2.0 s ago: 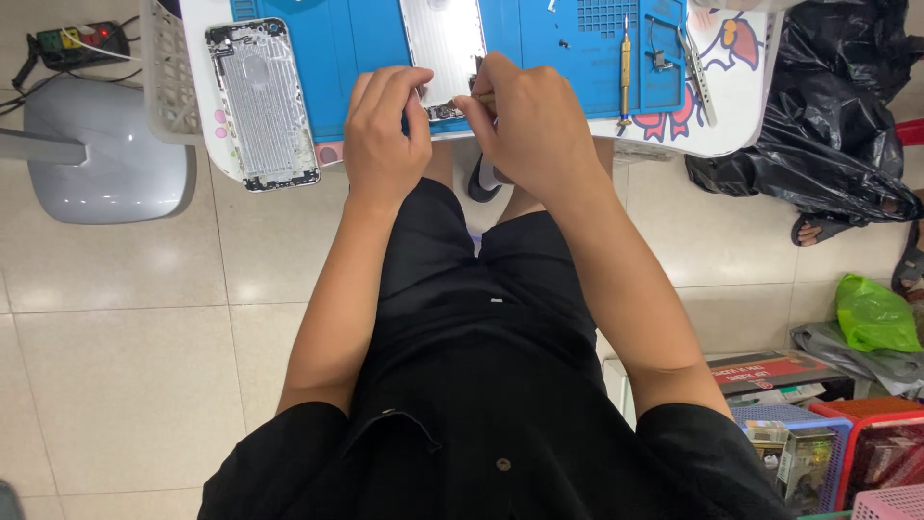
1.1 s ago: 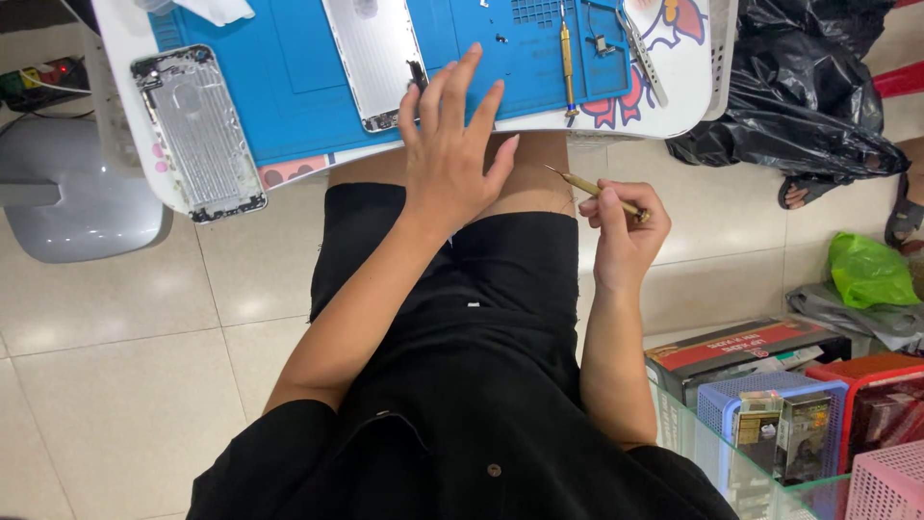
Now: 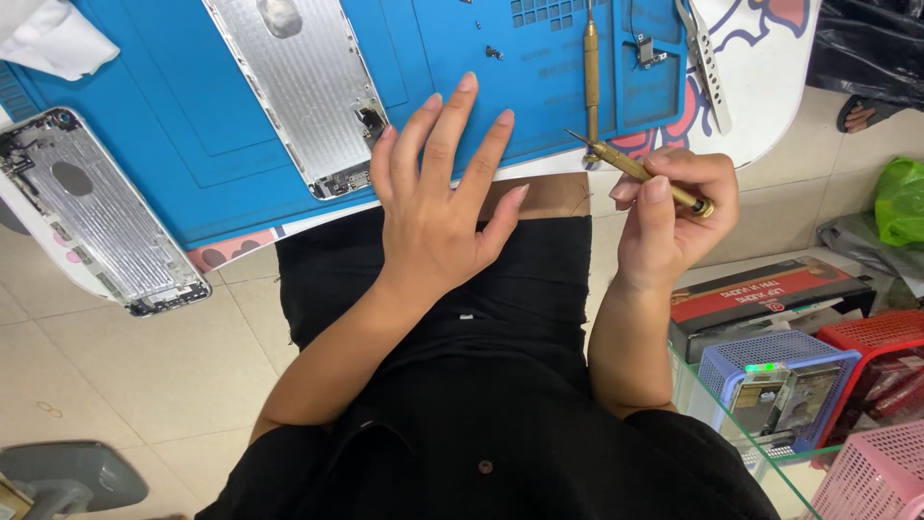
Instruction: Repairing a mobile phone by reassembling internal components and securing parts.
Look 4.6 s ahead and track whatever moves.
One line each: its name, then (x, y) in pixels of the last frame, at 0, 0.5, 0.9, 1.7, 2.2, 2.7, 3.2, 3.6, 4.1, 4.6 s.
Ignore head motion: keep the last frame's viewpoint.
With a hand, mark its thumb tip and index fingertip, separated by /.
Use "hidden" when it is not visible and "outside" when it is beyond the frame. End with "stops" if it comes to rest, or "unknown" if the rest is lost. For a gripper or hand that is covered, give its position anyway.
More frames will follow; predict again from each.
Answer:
gold precision screwdriver with black neck and round cap: (642, 173) (628, 158) (581, 159) (627, 252) (579, 346) (597, 397) (574, 418) (561, 412) (561, 418) (557, 411)
left hand: (519, 187)/(508, 121) (509, 191)/(480, 114) (508, 191)/(479, 109) (521, 286)/(504, 244) (496, 397)/(476, 384) (480, 396)/(464, 397) (469, 364)/(451, 380) (462, 351)/(460, 358) (468, 344)/(456, 358) (467, 343)/(459, 355)
right hand: (659, 178)/(667, 167) (632, 148)/(640, 142) (569, 150)/(586, 140) (688, 242)/(640, 244) (634, 355)/(594, 342) (644, 410)/(611, 375) (586, 460)/(585, 391) (567, 444)/(578, 383) (558, 449)/(571, 387) (554, 438)/(564, 382)

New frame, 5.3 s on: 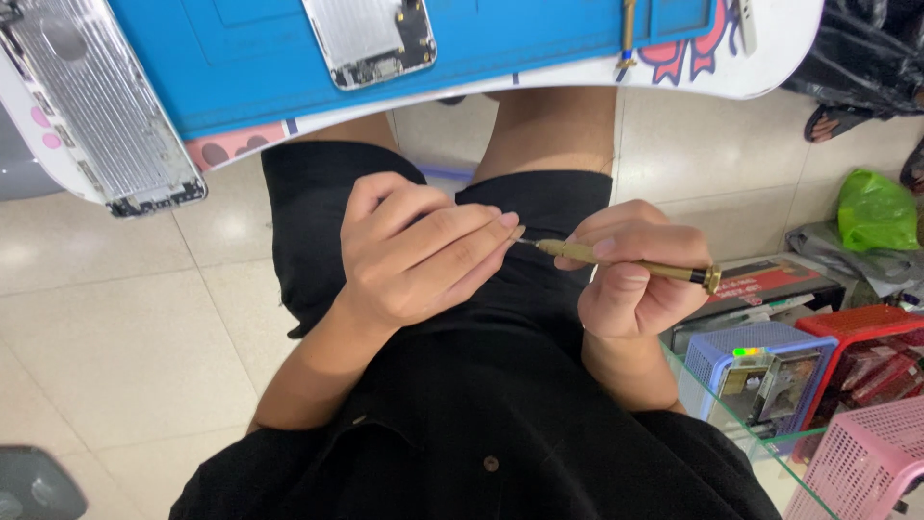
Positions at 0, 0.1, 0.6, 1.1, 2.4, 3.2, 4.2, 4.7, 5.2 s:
gold precision screwdriver with black neck and round cap: (621, 260) (621, 257) (621, 230) (494, 29) (429, 26) (434, 8) stops
left hand: (517, 228)/(509, 221) (517, 227)/(507, 217) (494, 226)/(471, 195) (387, 123)/(321, 52) (390, 87)/(343, 39) (359, 73)/(329, 40) (363, 69)/(340, 62) stops
right hand: (626, 273)/(623, 239) (628, 277)/(623, 240) (641, 235)/(623, 208) (468, 44)/(475, 18) (385, 30)/(401, 20) (396, 22)/(412, 12) (394, 15)/(413, 19) (394, 17)/(413, 20) (394, 23)/(411, 16)

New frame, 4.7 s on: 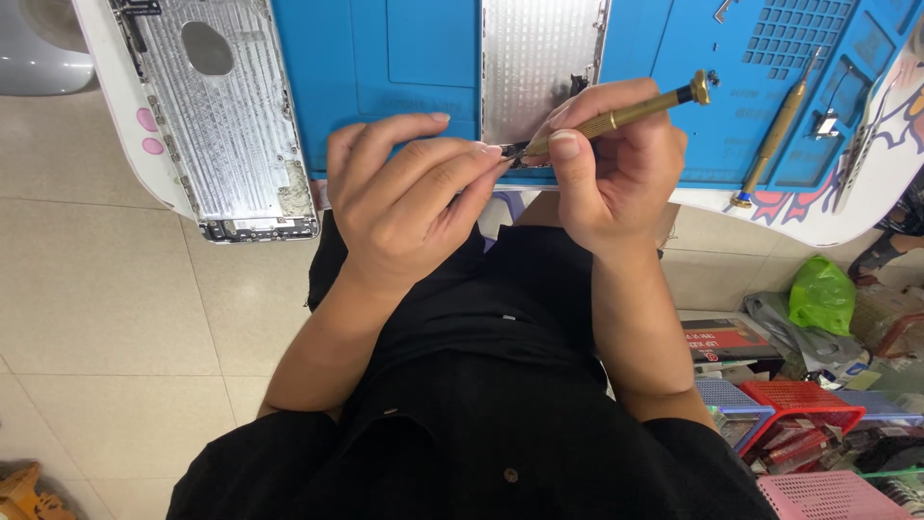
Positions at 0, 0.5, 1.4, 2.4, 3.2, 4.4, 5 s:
gold precision screwdriver with black neck and round cap: (606, 121) (607, 123) (698, 120) (614, 168) (605, 169) (604, 173) (573, 154)
left hand: (504, 156)/(488, 153) (506, 158)/(490, 148) (545, 180)/(541, 157) (496, 188)/(509, 197) (493, 189)/(517, 184) (496, 187)/(518, 180) (522, 218)/(495, 184)
right hand: (563, 125)/(572, 126) (558, 129)/(570, 119) (674, 122)/(670, 107) (552, 150)/(571, 139) (548, 152)/(573, 138) (541, 155)/(566, 141) (502, 144)/(542, 137)

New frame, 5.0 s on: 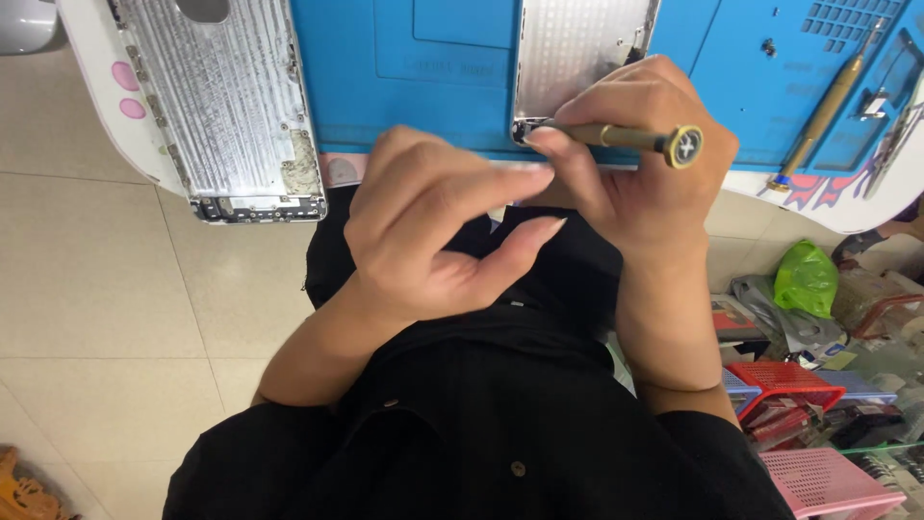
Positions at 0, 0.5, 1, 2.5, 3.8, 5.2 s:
gold precision screwdriver with black neck and round cap: (614, 137) (589, 173) hidden (530, 177) outside (866, 105)
left hand: (555, 210)/(531, 170) (577, 187)/(586, 166) (536, 155)/(546, 126) (539, 172)/(530, 84) (546, 190)/(546, 108) (561, 139)/(547, 64)
right hand: (530, 123)/(578, 116) (541, 129)/(591, 129) (549, 202)/(578, 189) (534, 179)/(576, 147) outside (823, 38)/(868, 18)

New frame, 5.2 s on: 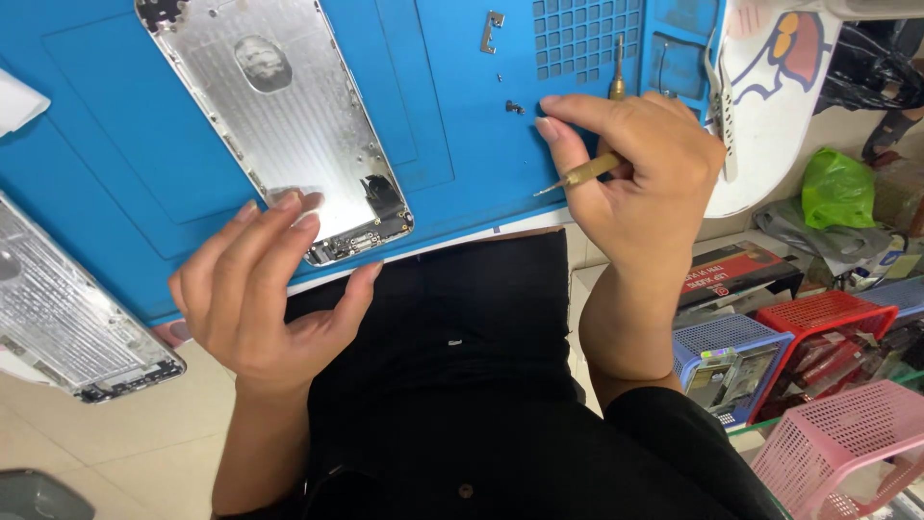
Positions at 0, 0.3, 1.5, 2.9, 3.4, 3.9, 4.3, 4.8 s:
gold precision screwdriver with black neck and round cap: (592, 169) (607, 184) (647, 231) (668, 208) (660, 204) (726, 265) (629, 505) (608, 506)
left hand: (363, 257)/(307, 222) (376, 259)/(314, 230) (524, 278)/(526, 262) (554, 227)/(559, 210) (551, 230)/(550, 220) (533, 367)/(518, 360) (507, 491)/(481, 487) (496, 493)/(469, 489)
right hand: (537, 121)/(555, 103) (546, 143)/(568, 125) (618, 223)/(617, 196) (664, 225)/(639, 187) (647, 219)/(629, 186) (768, 280)/(709, 233) outside/(599, 468) (554, 511)/(574, 466)

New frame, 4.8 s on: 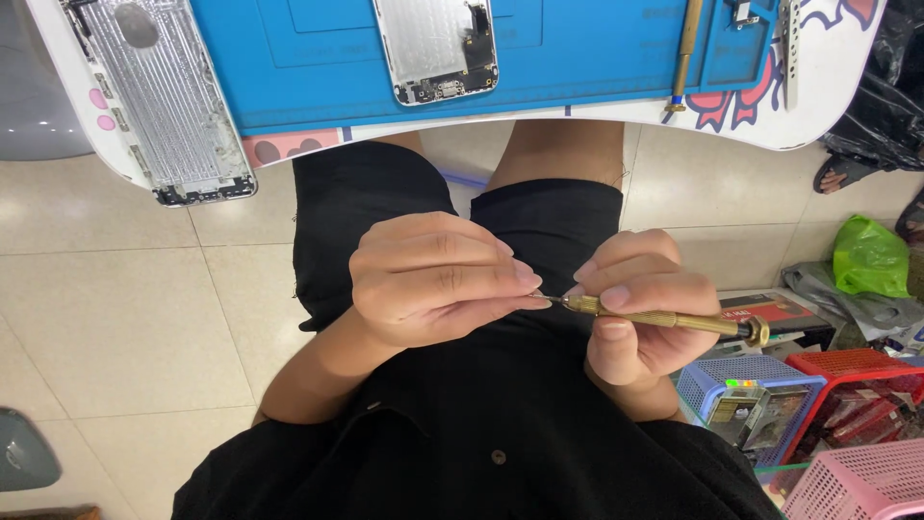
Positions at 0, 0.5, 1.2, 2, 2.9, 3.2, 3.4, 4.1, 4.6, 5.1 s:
gold precision screwdriver with black neck and round cap: (657, 316) (649, 339) (654, 322) (644, 284) (639, 276) (643, 256) (656, 197) (608, 74) (592, 87) (594, 99)
left hand: (547, 298)/(528, 272) (547, 297)/(523, 269) (547, 304)/(524, 278) (546, 313)/(525, 284) (555, 317)/(527, 273) (532, 286)/(506, 230) (490, 172)/(456, 109) (479, 99)/(484, 81) stops
right hand: (603, 318)/(623, 289) (590, 328)/(617, 307) (596, 317)/(618, 295) (604, 297)/(615, 271) (609, 287)/(614, 263) (617, 262)/(621, 244) (633, 200)/(635, 188) (546, 64)/(570, 59) (531, 78)/(556, 70) (532, 89)/(555, 83)

